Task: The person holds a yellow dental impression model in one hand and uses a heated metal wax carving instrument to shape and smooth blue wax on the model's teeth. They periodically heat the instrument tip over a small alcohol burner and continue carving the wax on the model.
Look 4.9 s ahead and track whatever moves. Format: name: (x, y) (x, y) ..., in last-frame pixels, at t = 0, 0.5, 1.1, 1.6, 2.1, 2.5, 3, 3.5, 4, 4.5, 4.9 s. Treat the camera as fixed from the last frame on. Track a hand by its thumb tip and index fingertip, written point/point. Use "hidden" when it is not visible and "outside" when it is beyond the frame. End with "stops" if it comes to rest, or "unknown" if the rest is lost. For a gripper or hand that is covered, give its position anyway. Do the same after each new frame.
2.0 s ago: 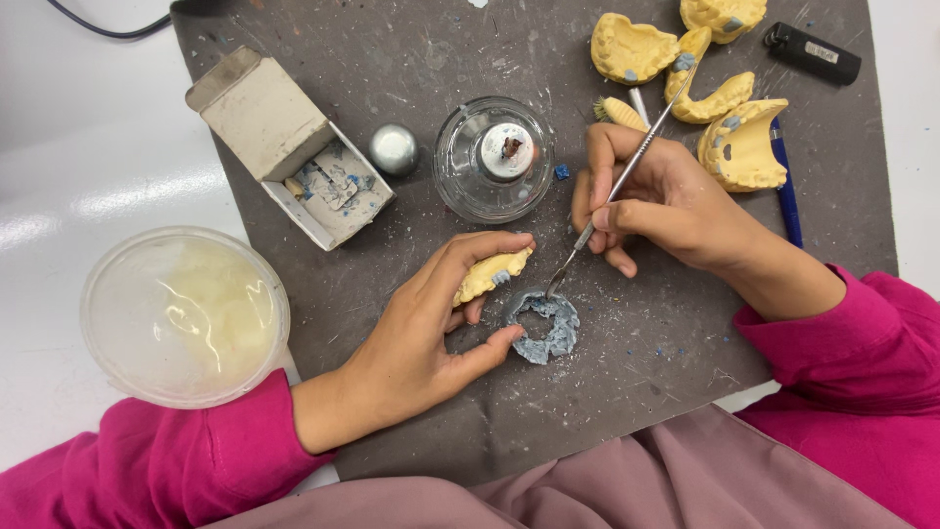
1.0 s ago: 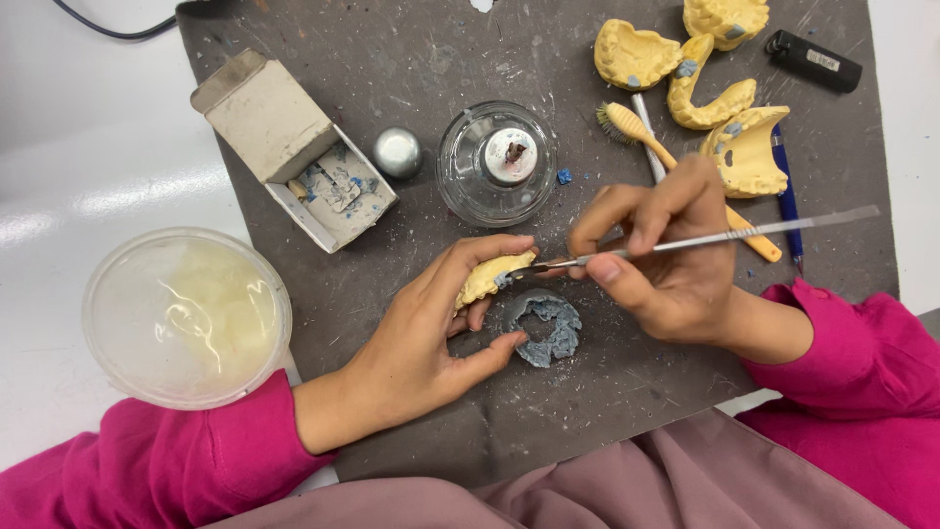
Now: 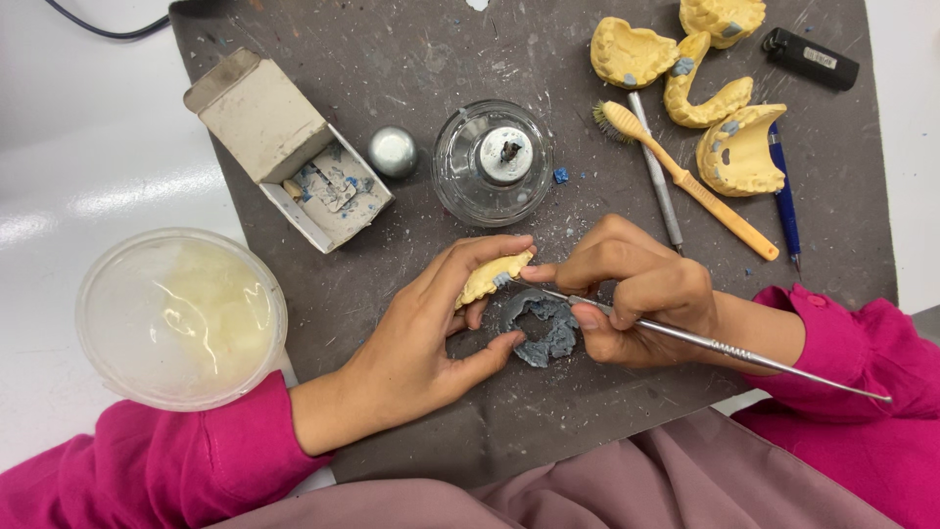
metal wax carving instrument: (699, 339) (702, 338) (698, 336) (701, 340) (701, 346) (700, 351) (701, 356) (702, 363) (699, 361) (701, 366) (706, 370)
left hand: (518, 343)/(525, 240) (517, 345)/(527, 241) (517, 347)/(528, 240) (518, 348)/(527, 242) (517, 347)/(526, 242) (518, 347)/(525, 242) (518, 346)/(525, 247) (491, 319)/(524, 247) (489, 311)/(525, 244) stops

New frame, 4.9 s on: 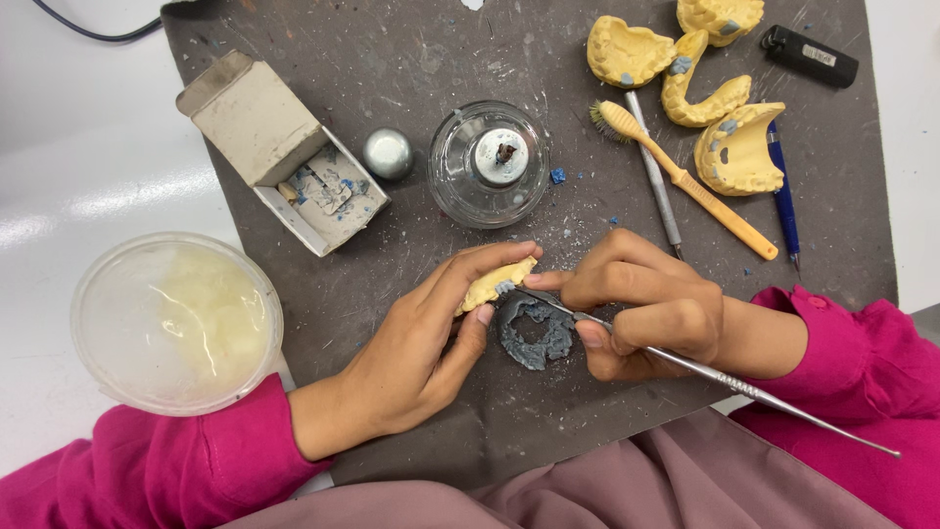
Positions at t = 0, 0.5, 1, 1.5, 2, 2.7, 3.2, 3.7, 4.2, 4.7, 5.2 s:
metal wax carving instrument: (705, 370) (703, 371) (706, 368) (697, 365) (697, 366) (696, 369) (698, 371) (708, 371) (707, 373) (730, 364) (726, 364)
right hand: (577, 311)/(618, 321) (577, 312)/(612, 318) (579, 312)/(616, 321) (569, 312)/(618, 319) (566, 314)/(610, 316) (569, 313)/(603, 313) (571, 317)/(606, 317) (583, 311)/(620, 317) (582, 310)/(619, 319) (599, 306)/(654, 327) (601, 309)/(652, 325)

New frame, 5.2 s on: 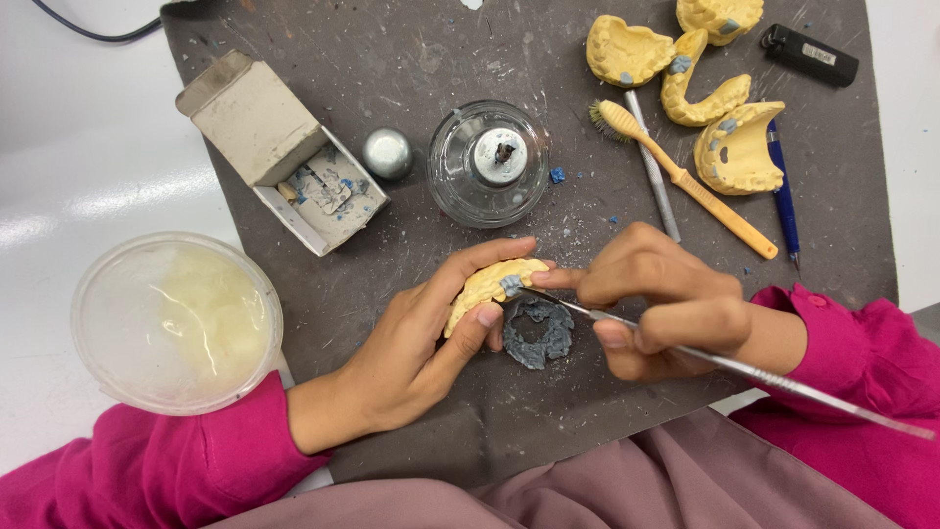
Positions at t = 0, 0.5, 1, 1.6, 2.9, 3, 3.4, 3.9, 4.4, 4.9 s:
yellow partial dental model with blue wax: (493, 288) (499, 286) (497, 290) (488, 288) (475, 280) (476, 281) (477, 282) (478, 282) (490, 281) (486, 277)
metal wax carving instrument: (726, 363) (664, 166) (643, 163) (652, 155) (619, 184) (617, 190) (629, 182) (626, 187) (666, 161) (686, 251)
left hand: (493, 310)/(519, 248) (496, 296)/(525, 255) (492, 296)/(502, 257) (485, 291)/(503, 256) (474, 276)/(490, 248) (475, 281)/(493, 249) (476, 281)/(492, 255) (476, 283)/(493, 254) (490, 294)/(505, 250) (486, 295)/(488, 252)
right hand: (600, 308)/(652, 324) (635, 165)/(665, 150) (627, 166)/(642, 146) (637, 161)/(651, 141) (578, 232)/(592, 215) (580, 233)/(594, 216) (591, 229)/(600, 210) (593, 227)/(601, 209) (653, 162)/(673, 144) (616, 255)/(651, 222)

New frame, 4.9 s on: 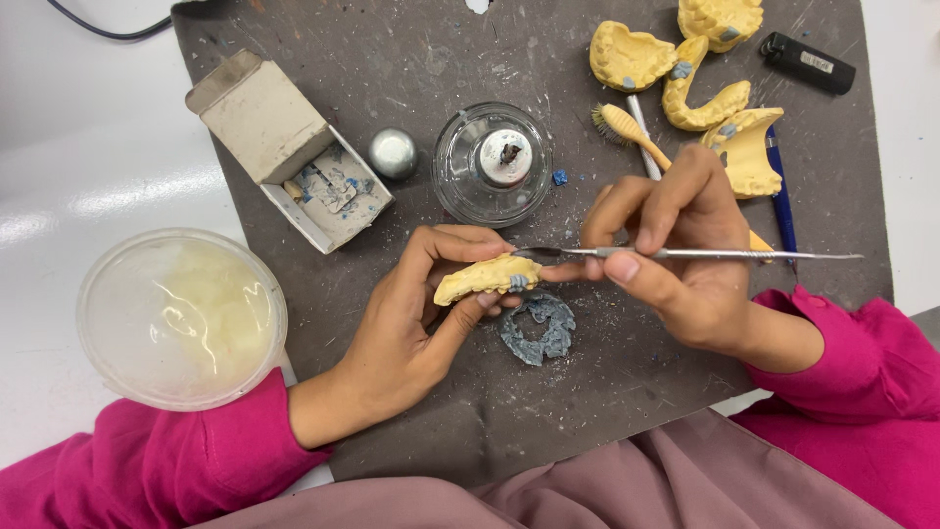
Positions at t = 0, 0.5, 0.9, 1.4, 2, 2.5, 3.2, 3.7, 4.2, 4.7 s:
metal wax carving instrument: (686, 254) (707, 343) (702, 349) (702, 357) (703, 364) (702, 357) (691, 382) (684, 385) stops
right hand: (617, 257)/(652, 225) (605, 311)/(629, 306) (596, 315)/(619, 318) (592, 324)/(619, 325) (593, 328)/(622, 331) (594, 321)/(621, 322) (586, 335)/(619, 345) (590, 333)/(621, 349) stops

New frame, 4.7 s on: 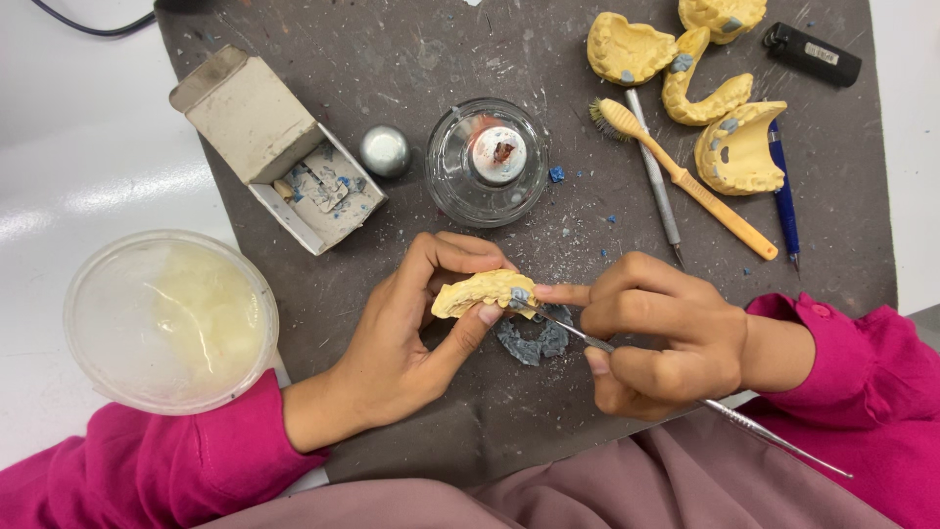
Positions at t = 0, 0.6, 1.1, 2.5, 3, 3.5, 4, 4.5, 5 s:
yellow partial dental model with blue wax: (485, 291) (485, 294) (485, 294) (485, 291) (485, 293) (490, 297) (479, 297) (460, 280) (459, 280)
metal wax carving instrument: (684, 389) (689, 388) (692, 390) (702, 380) (708, 376) (710, 360) (648, 217) (646, 207) (675, 252)
left hand: (493, 307)/(491, 266) (493, 308)/(487, 266) (492, 308)/(489, 267) (491, 309)/(489, 267) (491, 308)/(493, 265) (488, 321)/(493, 274) (478, 313)/(472, 276) (473, 299)/(481, 235) (481, 305)/(477, 245)
right hand: (587, 335)/(617, 352) (590, 336)/(616, 351) (591, 334)/(613, 352) (592, 331)/(618, 341) (597, 328)/(618, 340) (602, 325)/(645, 322) (612, 211)/(659, 175) (614, 205)/(655, 166) (622, 236)/(674, 199)

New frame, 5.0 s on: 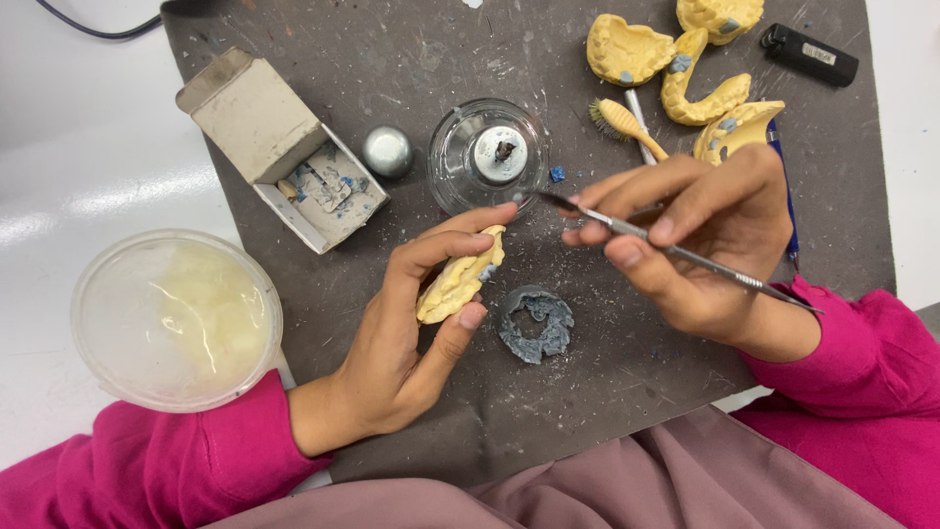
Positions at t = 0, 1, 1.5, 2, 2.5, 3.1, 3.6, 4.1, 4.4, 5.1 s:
yellow partial dental model with blue wax: (461, 279) (475, 299) (474, 299) (472, 300) (470, 300) (470, 302) (470, 304) (472, 292) stops
metal wax carving instrument: (676, 251) (655, 348) (653, 348) (646, 351) (650, 350) (650, 350) (659, 348) (650, 349) (648, 353) (642, 355)
left hand: (483, 305)/(479, 245) (497, 328)/(504, 235) (495, 327)/(502, 234) (495, 325)/(504, 235) (494, 324)/(504, 239) (495, 328)/(504, 246) (497, 330)/(505, 247) (493, 327)/(503, 238) (487, 319)/(501, 236) (494, 324)/(499, 239)
right hand: (623, 236)/(674, 199) (584, 321)/(623, 320) (577, 323)/(618, 320) (573, 322)/(613, 319) (577, 320)/(614, 320) (577, 322)/(623, 325) (586, 316)/(625, 315) (577, 314)/(618, 321) (574, 316)/(612, 321) (571, 319)/(613, 334)

